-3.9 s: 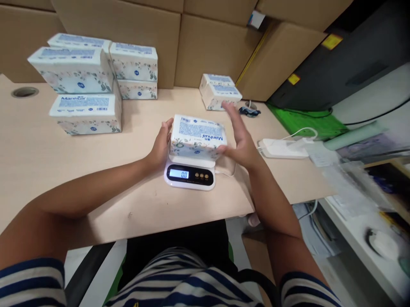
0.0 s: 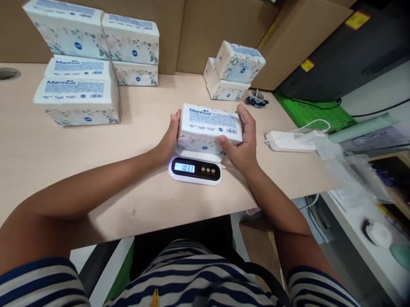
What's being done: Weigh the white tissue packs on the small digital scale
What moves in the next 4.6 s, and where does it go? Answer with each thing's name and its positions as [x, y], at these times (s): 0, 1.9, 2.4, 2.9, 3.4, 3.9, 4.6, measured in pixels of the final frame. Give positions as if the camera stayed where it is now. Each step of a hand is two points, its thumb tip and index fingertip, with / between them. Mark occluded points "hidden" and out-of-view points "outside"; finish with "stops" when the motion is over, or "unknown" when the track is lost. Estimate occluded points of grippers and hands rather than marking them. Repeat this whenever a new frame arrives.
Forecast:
white floral tissue pack: [240, 62] [229, 69] [232, 68] [236, 66] stops
white floral tissue pack: [209, 130] [198, 124] [194, 124] [201, 124] [207, 125] [212, 133] [211, 132]
left hand: [176, 105]/[198, 109] [178, 118]/[177, 113] stops
right hand: [211, 142]/[240, 103] [217, 68]/[226, 53] [216, 68]/[227, 53] [248, 115]/[232, 102] [242, 130]/[226, 108] [230, 149]/[222, 122] [217, 152]/[225, 131]

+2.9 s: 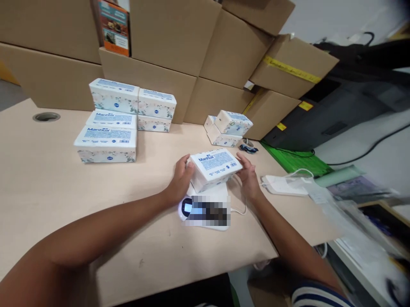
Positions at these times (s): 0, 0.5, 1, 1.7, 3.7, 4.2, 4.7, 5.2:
white floral tissue pack: [215, 169] [213, 170] [220, 177] [219, 174] [212, 147] [239, 87] [225, 101] [212, 113]
right hand: [251, 162]/[234, 149] [250, 176]/[231, 154] [241, 192]/[229, 165] [227, 194]/[231, 174] [219, 155]/[201, 127] [237, 96]/[234, 77] unknown

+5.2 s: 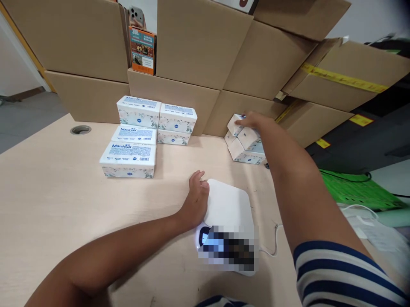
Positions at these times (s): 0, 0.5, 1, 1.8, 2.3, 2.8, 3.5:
white floral tissue pack: [236, 125] [238, 125] [255, 123] stops
white floral tissue pack: [129, 159] [129, 159] [129, 159] [121, 170] [270, 198] [236, 195] [231, 195]
left hand: [205, 179]/[204, 172] [208, 179]/[205, 173] [211, 183]/[207, 175] [211, 187]/[211, 171] unknown
right hand: [230, 121]/[241, 121] [236, 124]/[242, 121] [196, 105]/[197, 87] [130, 184]/[129, 162] [271, 237]/[279, 182] [247, 224]/[240, 189] [299, 213]/[327, 182]

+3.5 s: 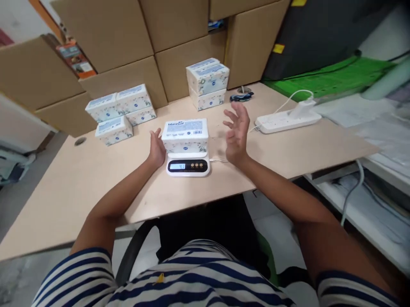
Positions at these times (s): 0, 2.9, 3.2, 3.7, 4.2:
white floral tissue pack: [186, 136] [186, 136] [179, 143] [216, 114] [214, 106]
left hand: [146, 126]/[162, 124] [148, 141]/[144, 137] stops
right hand: [211, 125]/[228, 93] [211, 139]/[213, 132] [186, 156]/[178, 130] [216, 123]/[208, 100] [216, 115]/[207, 100]

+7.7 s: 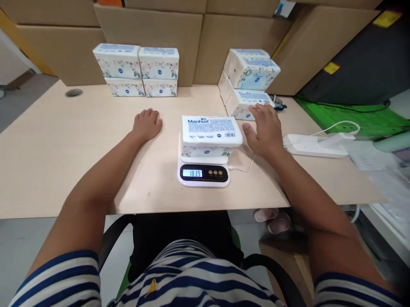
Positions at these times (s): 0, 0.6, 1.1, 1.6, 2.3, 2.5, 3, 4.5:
white floral tissue pack: [210, 137] [210, 137] [210, 137] [210, 137] [210, 137] [210, 137] [210, 137] [252, 88]
right hand: [242, 127]/[245, 107] [234, 138]/[237, 128] [235, 138]/[237, 128] [249, 128]/[244, 125] [248, 154]/[258, 153] [248, 153]/[257, 151] [247, 127]/[249, 126] [245, 99]/[245, 74]

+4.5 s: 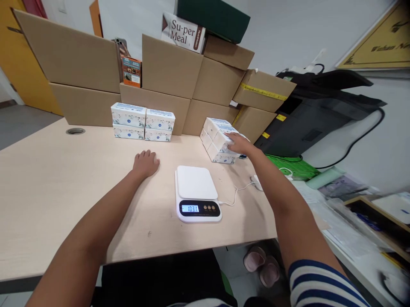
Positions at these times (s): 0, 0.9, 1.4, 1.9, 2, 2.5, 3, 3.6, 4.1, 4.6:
white floral tissue pack: [160, 119] [159, 126] [160, 140] [163, 152] [164, 150] [196, 177] [195, 172] [194, 172] [198, 171] [203, 166]
left hand: [157, 159]/[155, 156] [157, 165]/[152, 160] [157, 164]/[153, 160] [157, 164]/[153, 159] [157, 164]/[153, 158] [159, 160]/[156, 156] [165, 151]/[161, 140] [181, 144]/[183, 152] [181, 149]/[187, 154] [196, 147]/[187, 139]
right hand: [224, 149]/[222, 133] [152, 133]/[151, 116] [155, 145]/[157, 133] [157, 156]/[155, 135] [161, 154]/[160, 132] [198, 200]/[187, 180] [236, 168]/[224, 154] [222, 170]/[214, 159] [224, 171]/[219, 158] [220, 176]/[214, 164]

